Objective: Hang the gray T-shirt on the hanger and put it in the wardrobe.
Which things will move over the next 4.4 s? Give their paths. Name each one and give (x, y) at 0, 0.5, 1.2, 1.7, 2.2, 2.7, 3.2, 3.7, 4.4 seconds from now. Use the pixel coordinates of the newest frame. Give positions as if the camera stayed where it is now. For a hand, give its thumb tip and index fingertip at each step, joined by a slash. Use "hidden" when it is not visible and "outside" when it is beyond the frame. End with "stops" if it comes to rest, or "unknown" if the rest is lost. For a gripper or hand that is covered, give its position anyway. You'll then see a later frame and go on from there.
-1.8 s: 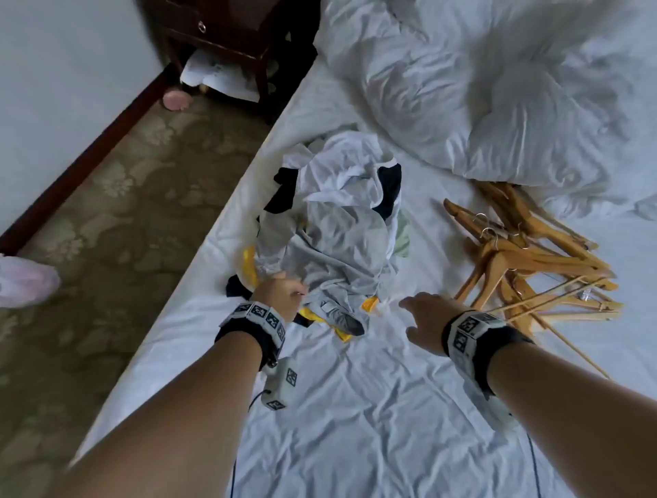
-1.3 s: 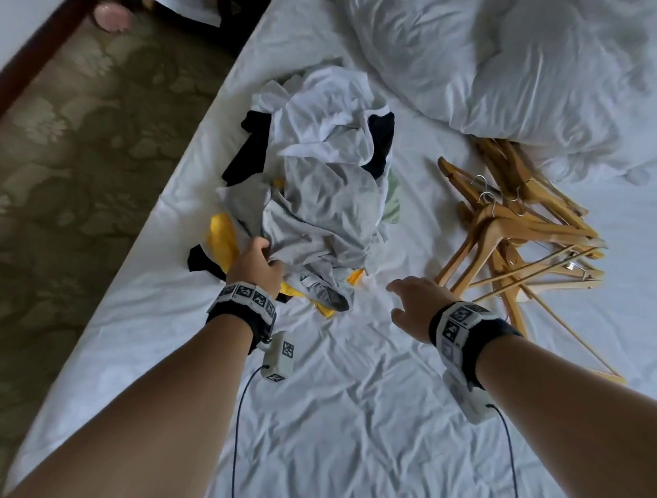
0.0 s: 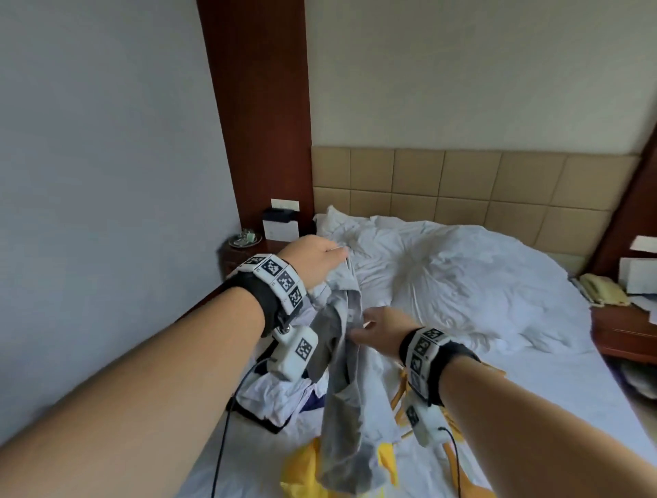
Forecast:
gray T-shirt: (349, 390) (394, 381) (385, 362) (355, 367) (385, 452) (448, 496) (441, 497) outside outside
wooden hanger: (466, 473) (466, 473) (466, 473) (466, 473) (466, 473) (466, 473) (466, 473) (465, 496) outside
left hand: (346, 248)/(327, 271) (372, 219)/(360, 236) (314, 256)/(310, 262) (329, 273)/(318, 280) (358, 398)/(352, 393) (421, 439)/(412, 446) (425, 460)/(418, 476) (421, 474)/(413, 484) (439, 475)/(426, 483)
right hand: (348, 333)/(364, 336) (469, 317)/(461, 326) (455, 226)/(465, 250) (431, 288)/(434, 308) (455, 432)/(462, 439) (503, 496)/outside outside/(503, 497) outside outside

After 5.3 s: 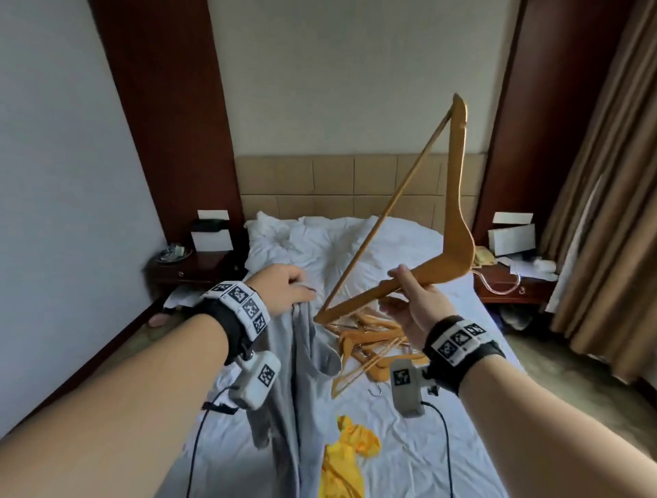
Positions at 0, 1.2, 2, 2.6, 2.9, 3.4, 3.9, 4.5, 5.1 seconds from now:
gray T-shirt: (298, 395) (187, 435) hidden hidden outside hidden hidden hidden hidden
wooden hanger: (455, 255) (263, 218) outside outside outside outside hidden hidden hidden
left hand: (314, 292)/(294, 294) (90, 313)/(94, 322) unknown
right hand: (397, 268)/(386, 278) (215, 248)/(198, 250) outside outside outside outside unknown

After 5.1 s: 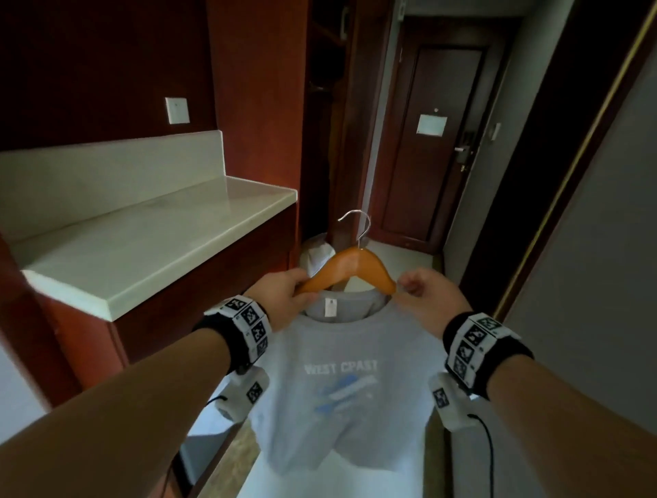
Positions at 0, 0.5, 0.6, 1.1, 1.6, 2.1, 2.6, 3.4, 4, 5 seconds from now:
gray T-shirt: (344, 385) (340, 283) (345, 271) (376, 227) (380, 208) (377, 181) (360, 168) (327, 150) (310, 142) (296, 136)
wooden hanger: (354, 263) (352, 200) (356, 195) (392, 173) (388, 165) (382, 143) (349, 132) (309, 110) (288, 101) (263, 98)
left hand: (317, 295)/(309, 297) (326, 220)/(329, 213) (332, 216)/(335, 210) (371, 183)/(375, 178) (347, 184)/(346, 183) (359, 156)/(352, 160) (338, 145)/(329, 149) (307, 122)/(300, 129) (294, 111)/(285, 117) (276, 111)/(272, 120)
right hand: (392, 293)/(397, 287) (400, 221)/(398, 224) (394, 214)/(394, 216) (404, 192)/(411, 189) (400, 175)/(405, 179) (393, 148)/(397, 154) (372, 146)/(378, 149) (334, 125)/(339, 128) (313, 117)/(316, 121) (292, 110)/(294, 114)

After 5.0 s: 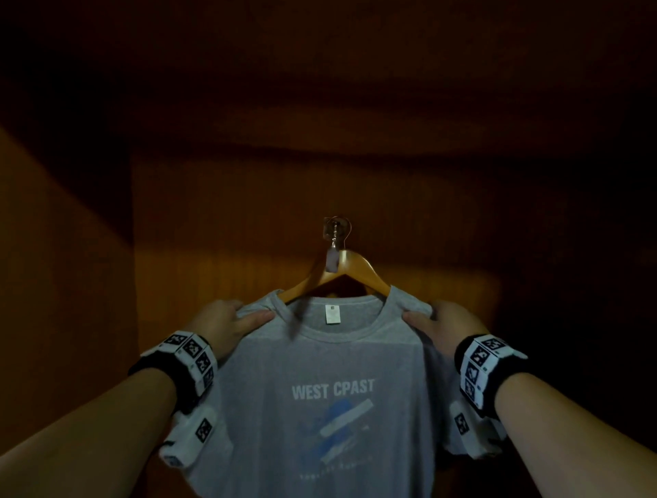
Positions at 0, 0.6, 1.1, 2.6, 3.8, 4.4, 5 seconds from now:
gray T-shirt: (331, 411) (326, 401) (310, 416) (299, 428) stops
wooden hanger: (345, 263) (337, 269) (337, 272) (330, 275) stops
left hand: (272, 309)/(248, 328) (275, 318)/(254, 334) (270, 314)/(245, 325) (190, 348)/(171, 346) (286, 310)/(277, 285) (289, 312)/(274, 293) (182, 313)/(150, 248)
right hand: (403, 312)/(423, 324) (398, 318)/(410, 322) (393, 325)/(411, 330) (472, 361)/(497, 342) (373, 335)/(394, 298) (366, 343)/(390, 301) (278, 337)/(304, 293)

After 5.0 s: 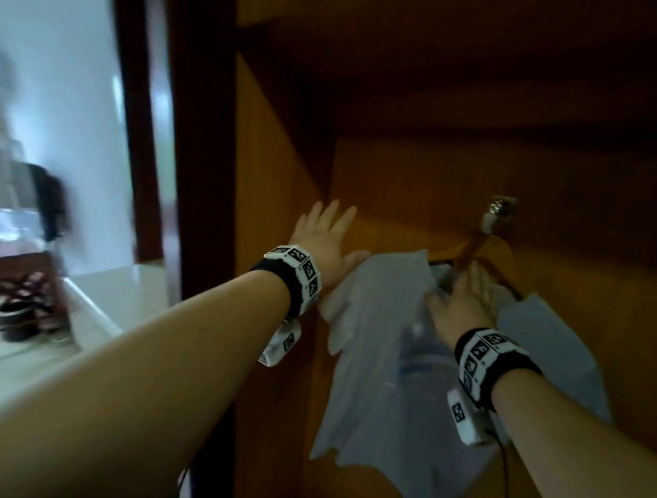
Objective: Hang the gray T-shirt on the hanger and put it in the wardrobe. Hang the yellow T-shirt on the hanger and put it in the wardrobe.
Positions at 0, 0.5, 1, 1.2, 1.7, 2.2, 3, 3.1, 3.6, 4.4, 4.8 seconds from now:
left hand: (368, 249)/(354, 204) outside outside outside outside outside outside outside outside outside outside
right hand: (431, 290)/(462, 261) outside/(52, 84) outside outside outside outside outside outside outside outside outside

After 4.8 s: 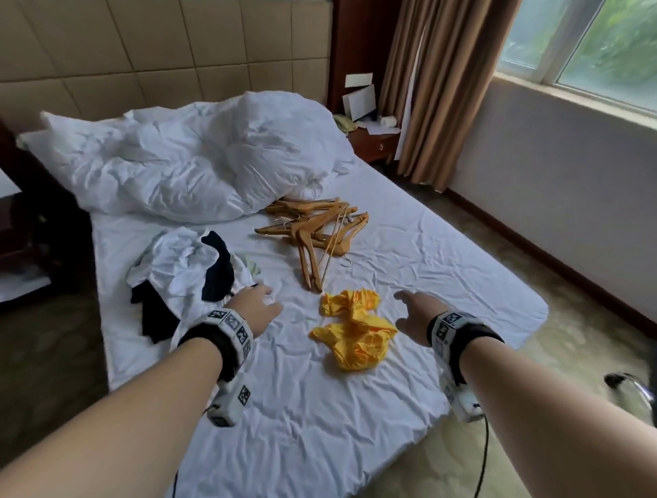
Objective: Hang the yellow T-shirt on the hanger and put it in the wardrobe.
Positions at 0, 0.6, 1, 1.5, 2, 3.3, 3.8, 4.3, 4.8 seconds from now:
yellow T-shirt: (354, 331) (354, 331) (354, 331) (354, 331) (355, 329) (355, 308) (361, 254) (389, 222) (367, 243)
left hand: (280, 303)/(269, 293) (323, 302)/(317, 305) (339, 324)/(342, 328) (339, 358)/(336, 365) (340, 352)/(338, 360) (320, 323)/(326, 324) (321, 248)/(313, 247) (386, 199)/(378, 205) (342, 202)/(343, 205)
right hand: (401, 319)/(398, 291) (394, 290)/(390, 280) (395, 316)/(389, 311) (393, 323)/(396, 315) (389, 328)/(389, 327) (384, 288)/(386, 292) (379, 202)/(382, 200) (414, 162)/(413, 161) (377, 244)/(376, 242)

